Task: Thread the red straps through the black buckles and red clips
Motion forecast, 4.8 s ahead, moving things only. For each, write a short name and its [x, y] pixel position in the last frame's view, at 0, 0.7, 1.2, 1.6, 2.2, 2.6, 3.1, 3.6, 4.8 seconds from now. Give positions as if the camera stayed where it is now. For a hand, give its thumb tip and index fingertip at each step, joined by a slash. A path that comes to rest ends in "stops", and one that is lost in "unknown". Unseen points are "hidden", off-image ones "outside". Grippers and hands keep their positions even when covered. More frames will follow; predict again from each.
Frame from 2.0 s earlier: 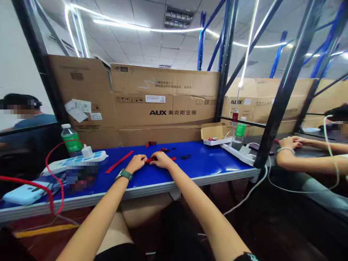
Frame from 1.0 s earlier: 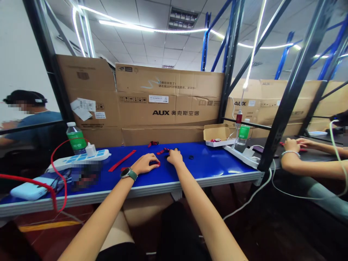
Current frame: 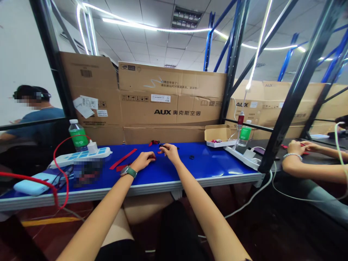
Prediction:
red webbing strap: [152, 159] [152, 159] [152, 158] [154, 156] [156, 157] [158, 157] [158, 157] [157, 157] [159, 155]
black plastic buckle: [162, 147] [161, 148] [158, 149] [155, 154] [153, 155] [149, 157] [149, 155] [151, 156] [154, 157]
right hand: [160, 147]/[161, 150] [160, 148]/[162, 149] [159, 151]/[157, 150] [156, 154]/[158, 152] [157, 157]/[158, 157] [167, 152]/[166, 152] [166, 152]/[166, 151] [163, 153]/[163, 154] [161, 152]/[159, 150]

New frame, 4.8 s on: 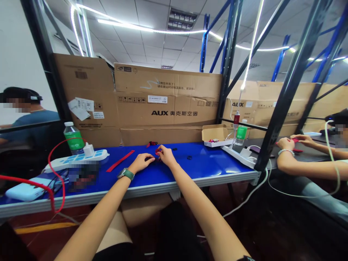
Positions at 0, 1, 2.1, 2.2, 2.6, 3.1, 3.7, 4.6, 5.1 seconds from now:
red webbing strap: [157, 156] [152, 155] stops
left hand: [155, 159]/[155, 160] [150, 152]/[151, 157] [150, 155]/[150, 159] [150, 156]/[150, 159] [149, 154]/[151, 155] [147, 154]/[147, 158] [149, 155]/[149, 159] [149, 156]/[150, 160] [149, 154]/[151, 156]
right hand: [159, 153]/[156, 151] [155, 156]/[155, 157] [155, 157]/[156, 157] [155, 157]/[156, 158] [155, 154]/[155, 155] [154, 152]/[154, 154] [153, 155]/[154, 156] stops

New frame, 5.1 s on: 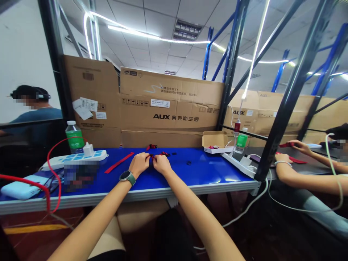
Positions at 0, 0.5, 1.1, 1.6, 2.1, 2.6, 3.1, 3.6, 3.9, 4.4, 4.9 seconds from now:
left hand: [149, 157]/[150, 159] [149, 158]/[151, 160] [150, 158]/[148, 164] [148, 158]/[152, 158] [151, 160]/[152, 163] [151, 160]/[155, 159] [156, 162]/[154, 160] [154, 159]/[152, 155] [152, 156]/[150, 152] [151, 154]/[152, 152] [153, 157]/[153, 154]
right hand: [155, 159]/[155, 161] [154, 158]/[154, 161] [153, 158]/[154, 161] [152, 157]/[150, 158] [156, 158]/[155, 158] [157, 152]/[159, 151] [155, 155]/[157, 150] [159, 152]/[159, 149] [156, 155]/[151, 153] [155, 152]/[153, 152] [154, 153]/[154, 155]

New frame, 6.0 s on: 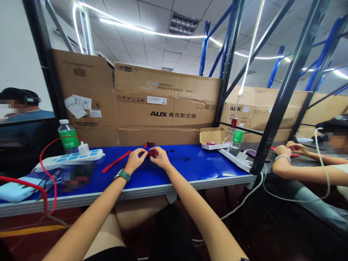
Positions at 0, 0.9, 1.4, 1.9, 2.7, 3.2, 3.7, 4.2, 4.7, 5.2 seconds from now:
red webbing strap: [153, 153] [149, 154] [151, 161] [148, 162] [166, 152] stops
red webbing strap: [116, 162] [116, 162] [116, 162] [117, 161] [152, 163] [155, 166] [160, 167] [160, 167] [165, 165] [165, 166]
black plastic buckle: [186, 159] [186, 159] [186, 159] [186, 159] [186, 159] [170, 157] [150, 153] [141, 155] [138, 154] [139, 159]
left hand: [147, 153]/[147, 154] [150, 156]/[150, 152] [150, 161]/[150, 158] [131, 160]/[130, 157] [147, 163]/[154, 163] [151, 163]/[150, 162] [151, 161]/[151, 152] [149, 159]/[146, 153] [141, 157]/[142, 150] [144, 161]/[142, 157]
right hand: [151, 157]/[149, 151] [149, 156]/[150, 149] [153, 162]/[152, 160] [153, 166]/[152, 163] [174, 151]/[176, 149] [184, 159]/[182, 157] [152, 154]/[153, 151] [152, 153]/[151, 153] [150, 164]/[150, 161] [162, 152]/[158, 148]

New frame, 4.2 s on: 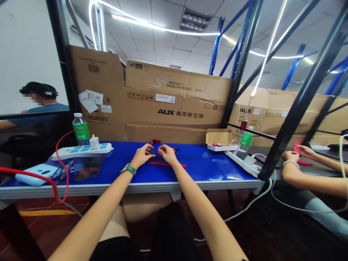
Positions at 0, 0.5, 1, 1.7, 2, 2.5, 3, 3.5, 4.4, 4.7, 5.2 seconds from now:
red webbing strap: [167, 165] [171, 163] [171, 164] [171, 164] [171, 164] [171, 164] [172, 165] [179, 163] stops
small black plastic buckle: [177, 149] [177, 149] [177, 149] [172, 148] [170, 148] [165, 147] hidden hidden hidden hidden hidden
left hand: [156, 156]/[153, 149] [148, 153]/[149, 146] [150, 157]/[149, 154] [154, 157]/[155, 158] [157, 161]/[157, 159] [159, 157]/[158, 153] [150, 150]/[150, 149] [151, 150]/[151, 148] [156, 152]/[154, 151] stops
right hand: [159, 151]/[158, 150] [156, 161]/[156, 158] [168, 150]/[165, 146] [179, 154]/[178, 151] [179, 153]/[177, 152] [165, 147]/[166, 146] [154, 163]/[155, 158] [161, 157]/[159, 156] [159, 153]/[157, 149] [157, 153]/[156, 148] [152, 156]/[155, 149]

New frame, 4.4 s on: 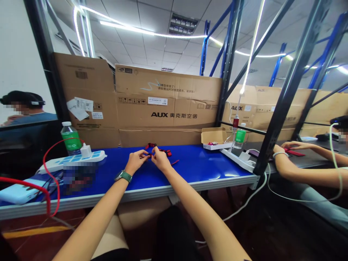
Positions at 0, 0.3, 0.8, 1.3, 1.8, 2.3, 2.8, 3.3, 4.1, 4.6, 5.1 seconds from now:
red webbing strap: [172, 164] [172, 163] [172, 165] [157, 169] [161, 170] [157, 169] [145, 167] [145, 168] [152, 167] [149, 159] [143, 163]
black plastic buckle: [146, 155] [146, 156] hidden hidden hidden hidden hidden hidden hidden hidden [133, 164]
left hand: [151, 156]/[149, 155] [150, 156]/[149, 155] [149, 157]/[150, 157] [148, 156]/[149, 156] [151, 159]/[152, 159] [151, 159]/[153, 158] [149, 156]/[150, 156] [150, 155]/[150, 156] [146, 154]/[147, 153] [149, 157]/[149, 158] [131, 157]/[133, 159]
right hand: [154, 156]/[152, 153] [152, 157]/[151, 152] [147, 160]/[149, 153] [151, 155]/[154, 155] [152, 154]/[154, 151] [152, 155]/[150, 153] [154, 157]/[150, 157] [154, 156]/[153, 153] [154, 152]/[155, 149] [151, 155]/[151, 158] [157, 163]/[150, 162]

